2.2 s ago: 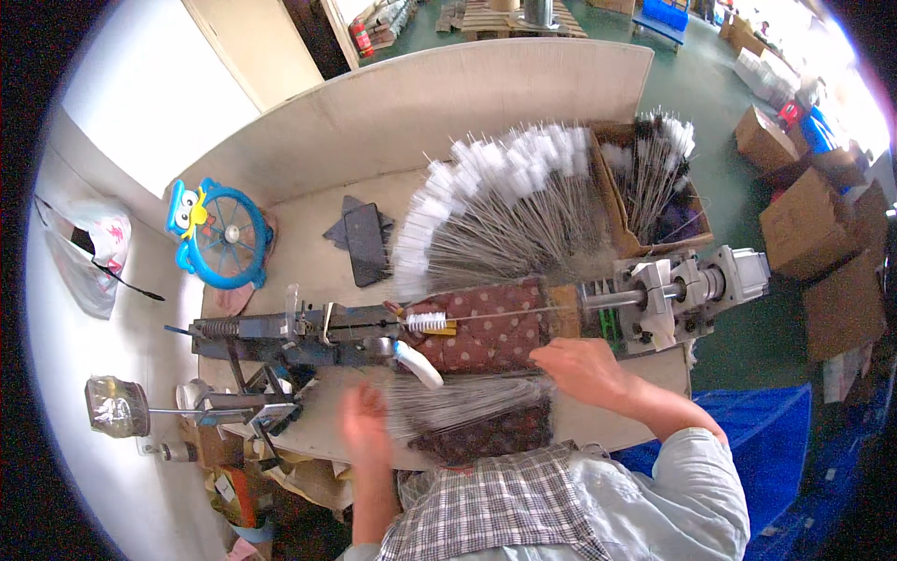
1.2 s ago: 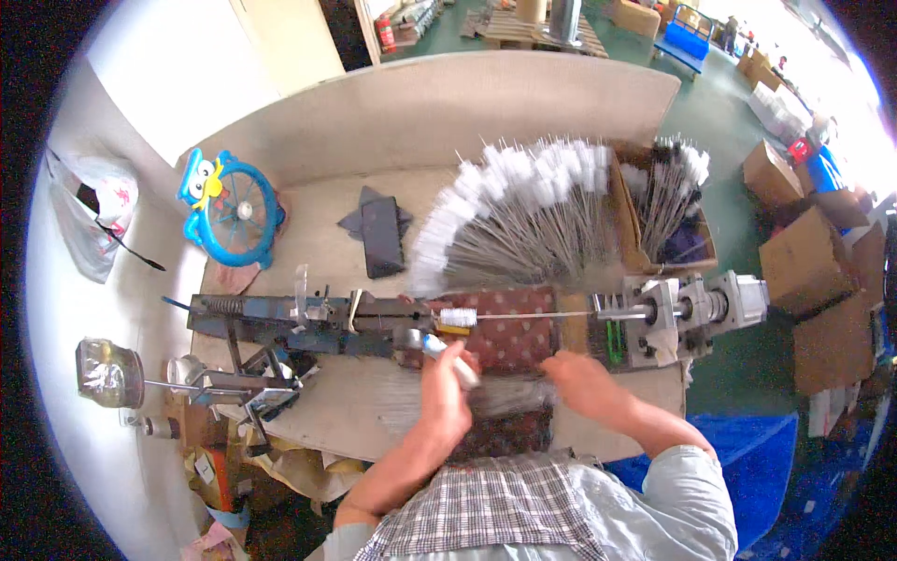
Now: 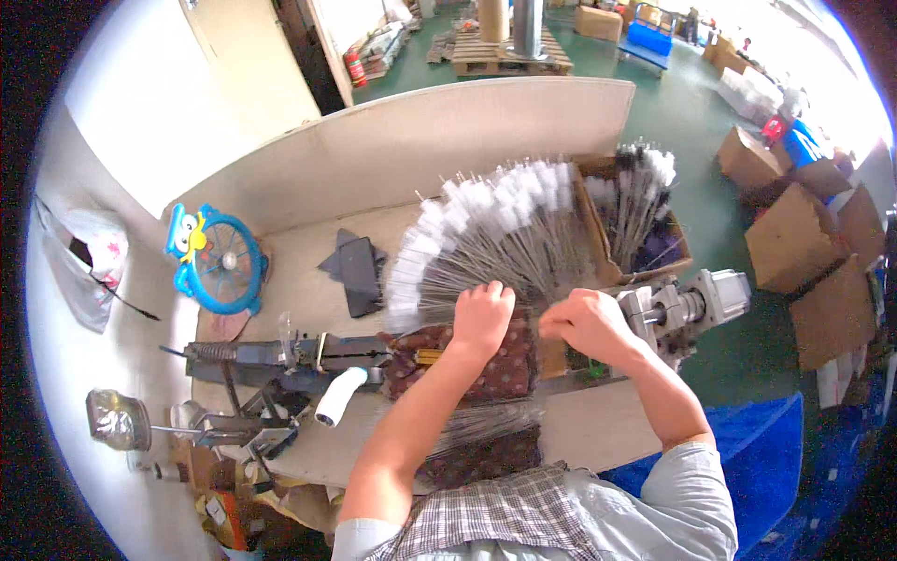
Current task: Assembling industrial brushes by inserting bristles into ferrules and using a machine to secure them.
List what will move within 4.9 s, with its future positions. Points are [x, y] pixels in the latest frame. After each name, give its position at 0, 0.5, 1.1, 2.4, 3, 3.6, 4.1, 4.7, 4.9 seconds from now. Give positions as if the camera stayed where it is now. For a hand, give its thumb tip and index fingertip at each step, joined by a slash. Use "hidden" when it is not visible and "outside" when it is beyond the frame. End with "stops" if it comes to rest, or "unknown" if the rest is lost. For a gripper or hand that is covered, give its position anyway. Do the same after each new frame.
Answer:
white-wrapped clamp lever handle: [341, 397] [341, 397] [414, 391] stops
small yellow bristle-spreading tool: [429, 356] [429, 356] [429, 356] [447, 359] [475, 348] [429, 353] hidden hidden hidden
wire brush stem: [506, 309] [513, 334] hidden [503, 348] stops
tuft of white bristles: hidden hidden hidden [374, 403] [453, 342] [421, 349] stops
left hand: [507, 311]/[503, 301] [377, 412]/[384, 411] [416, 381]/[421, 384] [373, 415]/[376, 415] [456, 353]/[466, 353] [411, 357]/[436, 364] [409, 361]/[418, 355] [417, 357]/[418, 356] [416, 358]/[419, 360]
right hand: [546, 327]/[548, 321] [408, 353]/[415, 350] [425, 352]/[423, 348] [468, 358]/[454, 342] [491, 348]/[484, 336] [428, 350]/[429, 342] [427, 360]/[420, 340] [435, 366]/[426, 348] [434, 365]/[425, 345]

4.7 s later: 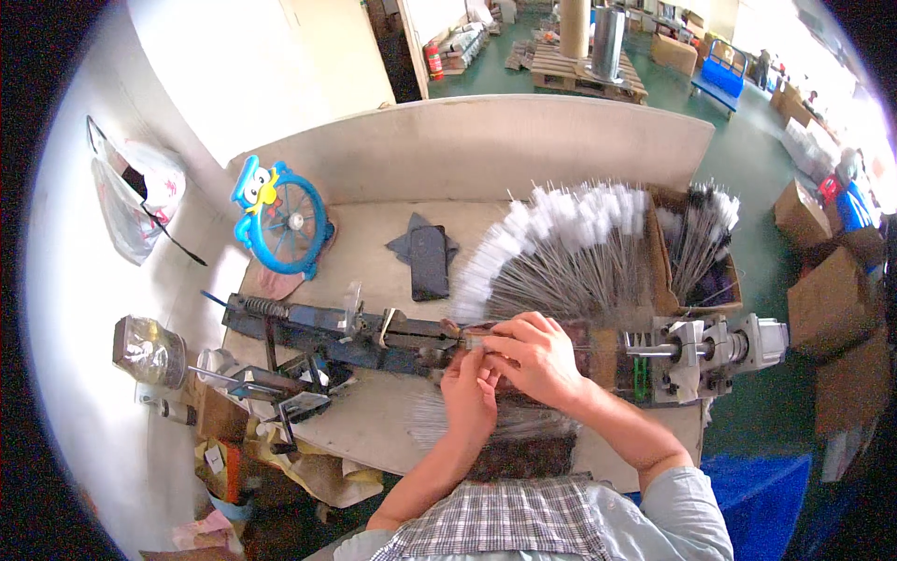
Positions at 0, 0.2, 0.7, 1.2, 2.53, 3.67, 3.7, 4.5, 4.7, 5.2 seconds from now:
white-wrapped clamp lever handle: [408, 372] [408, 372] [408, 372] [408, 372] [408, 372] [408, 372] [408, 372] [408, 372] [408, 372] [473, 380]
wire brush stem: [593, 349] [593, 349] [593, 349] [513, 357] [549, 347] [549, 347] [570, 350] hidden hidden hidden
wire brush stem: hidden hidden hidden hidden hidden [615, 295] [604, 272] [582, 351] [562, 349] [588, 349]
tuft of white bristles: [475, 342] [478, 341] [480, 339] [483, 348] [501, 346] [501, 346] [501, 346] hidden hidden hidden
left hand: [476, 350]/[477, 348] [475, 351]/[477, 352] [484, 350]/[480, 350] [445, 351]/[474, 340] [322, 423]/[331, 418] [534, 412]/[542, 414] [553, 401]/[559, 398] [449, 412]/[448, 404] [397, 386]/[416, 391] [473, 375]/[472, 379]
right hand: [495, 361]/[491, 342] [494, 360]/[490, 339] [502, 357]/[497, 340] [526, 362]/[523, 348] [559, 408]/[562, 405] [669, 337]/[660, 322] [671, 328]/[662, 314] [488, 357]/[496, 351] [466, 343]/[472, 341] [481, 344]/[480, 334]

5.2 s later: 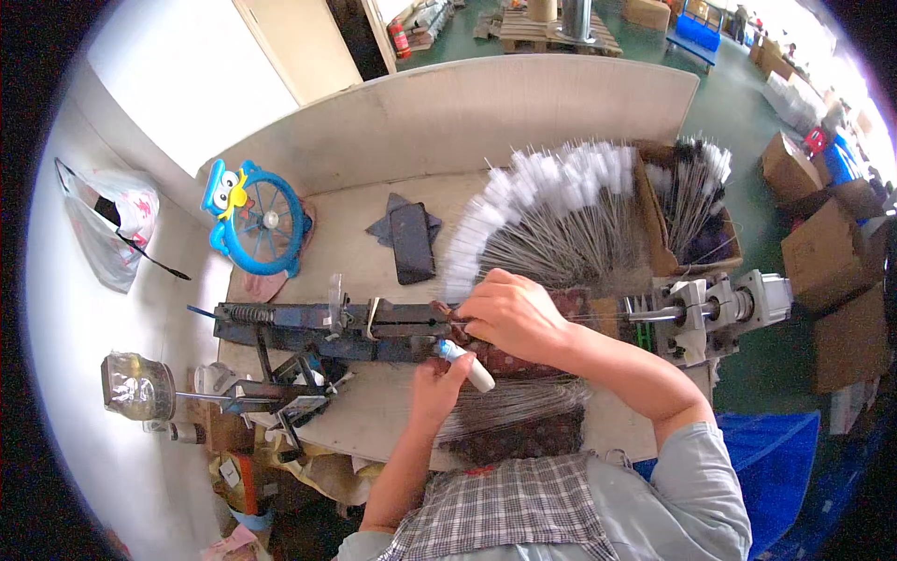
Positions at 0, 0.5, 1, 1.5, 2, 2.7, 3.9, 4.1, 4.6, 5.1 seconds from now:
small yellow bristle-spreading tool: hidden hidden [489, 357] [519, 322] [519, 324] [487, 325] hidden hidden hidden [482, 322]
wire brush stem: [586, 318] [539, 321] [539, 321] [539, 321] [539, 321] hidden hidden hidden hidden hidden
tuft of white bristles: hidden hidden [331, 388] [390, 363] [481, 320] [464, 326] [465, 330] [467, 330] [466, 325] [473, 327]
left hand: [469, 357]/[469, 361] [461, 368]/[448, 368] [331, 390]/[340, 393] [508, 335]/[520, 335] [475, 331]/[483, 329] [445, 327]/[474, 322] [461, 332]/[468, 326] [469, 332]/[473, 325] [471, 330]/[473, 325] [454, 329]/[473, 320]
right hand: [473, 325]/[470, 315] [488, 352]/[482, 342] [506, 363]/[492, 349] [536, 328]/[531, 312] [540, 325]/[538, 314] [481, 338]/[482, 313] [486, 342]/[481, 320] [491, 336]/[486, 319] [495, 334]/[489, 318] [506, 333]/[502, 312]

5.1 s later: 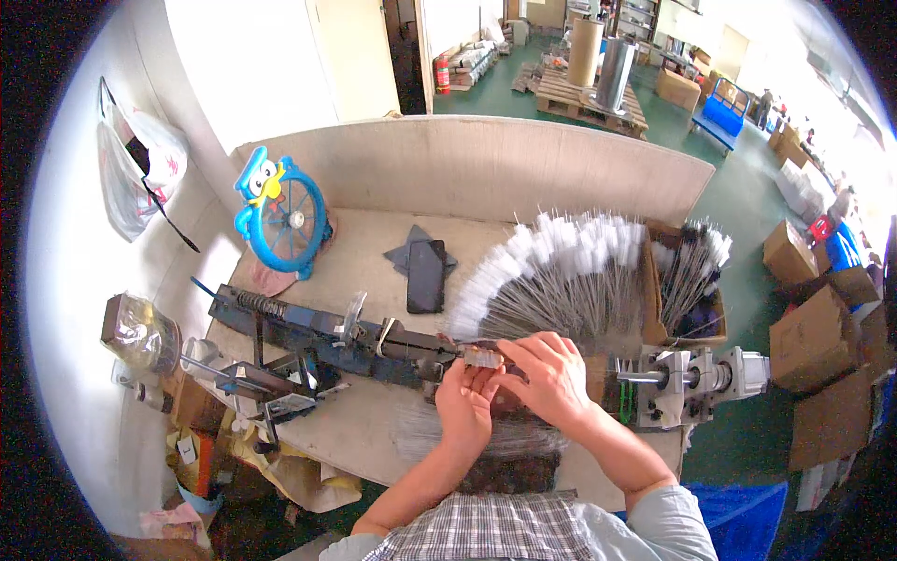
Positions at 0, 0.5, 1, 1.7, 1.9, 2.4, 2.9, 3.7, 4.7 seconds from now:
white-wrapped clamp lever handle: [451, 395] [451, 395] [451, 395] [469, 401] [475, 387] [413, 383] [413, 383] [413, 383] [464, 396]
wire brush stem: hidden [535, 358] [561, 352] [561, 352] [561, 352] [561, 352] [539, 365] hidden hidden
wire brush stem: hidden hidden hidden hidden hidden [656, 338] [549, 325] [542, 344] [565, 368]
tuft of white bristles: [482, 359] [492, 354] [498, 359] [498, 359] [498, 359] [498, 359] [501, 368] hidden hidden
left hand: [457, 361]/[475, 356] [446, 368]/[475, 359] [254, 427]/[265, 425] [439, 403]/[447, 398] [502, 384]/[507, 394] [524, 433]/[535, 445] [595, 370]/[600, 357] [530, 338]/[529, 332] [463, 398]/[442, 408]
right hand: [506, 372]/[507, 353] [526, 385]/[523, 370] [552, 432]/[550, 426] [580, 432]/[569, 421] [581, 434]/[572, 422] [689, 373]/[682, 358] [630, 360]/[616, 347] [604, 361]/[603, 354] [477, 374]/[476, 368]

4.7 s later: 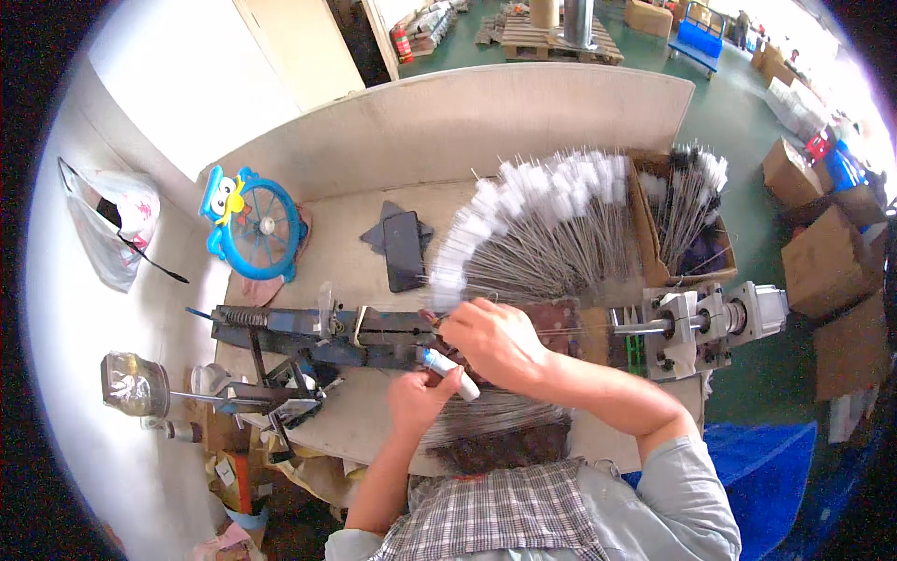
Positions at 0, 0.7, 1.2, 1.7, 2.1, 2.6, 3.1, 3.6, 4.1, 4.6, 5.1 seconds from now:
small yellow bristle-spreading tool: [478, 344] [478, 344] [492, 347] [486, 366] [512, 327] [509, 344] [474, 331] [473, 337] hidden hidden hidden
wire brush stem: [554, 331] [506, 332] [506, 332] [506, 332] [506, 332] [506, 332] hidden hidden hidden hidden hidden
tuft of white bristles: hidden hidden hidden [339, 389] [387, 385] [470, 334] [464, 333] [462, 334] [454, 336] [459, 332] [464, 328]
left hand: [458, 373]/[442, 386] [458, 361]/[457, 356] [427, 373]/[420, 368] [333, 394]/[339, 395] [382, 394]/[384, 395] [474, 343]/[479, 340] [459, 343]/[475, 349] [429, 341]/[461, 332] [451, 343]/[455, 336] stops
right hand: [462, 350]/[460, 343] [526, 414]/[521, 406] [501, 357]/[498, 343] [513, 367]/[500, 356] [529, 332]/[526, 316] [528, 345]/[522, 329] [478, 332]/[478, 322] [468, 350]/[467, 323] [475, 351]/[466, 332] [475, 352]/[464, 330] [468, 345]/[461, 318]

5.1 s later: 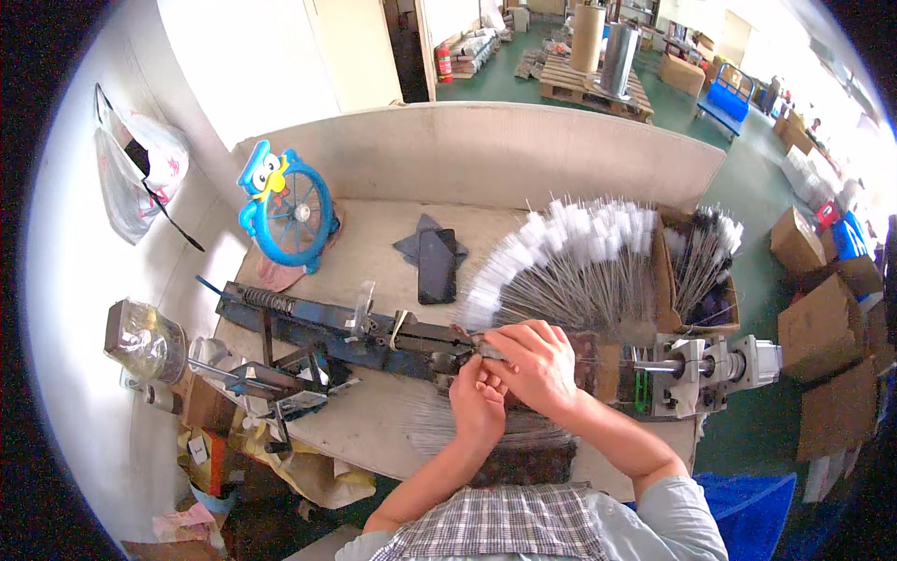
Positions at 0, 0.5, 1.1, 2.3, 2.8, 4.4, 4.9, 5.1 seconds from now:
wire brush stem: hidden hidden hidden hidden [520, 408] [552, 319] [560, 333] [552, 350]
tuft of white bristles: [486, 348] [483, 348] [481, 350] [479, 345] [489, 351] [508, 365] hidden hidden
black bristle cutter handle: [279, 446] [279, 446] [279, 446] [279, 446] [257, 434] [285, 455] stops
left hand: [471, 358]/[481, 359] [486, 358]/[483, 359] [478, 358]/[481, 355] [465, 365]/[485, 356] [254, 425]/[269, 423] [588, 364]/[587, 356] [557, 335]/[556, 335] [528, 313]/[530, 306]
right hand: [496, 363]/[495, 337] [507, 369]/[508, 349] [502, 369]/[500, 349] [550, 383]/[549, 368] [558, 420]/[559, 416] [633, 350]/[624, 332] [612, 363]/[613, 357] [582, 363]/[582, 355]

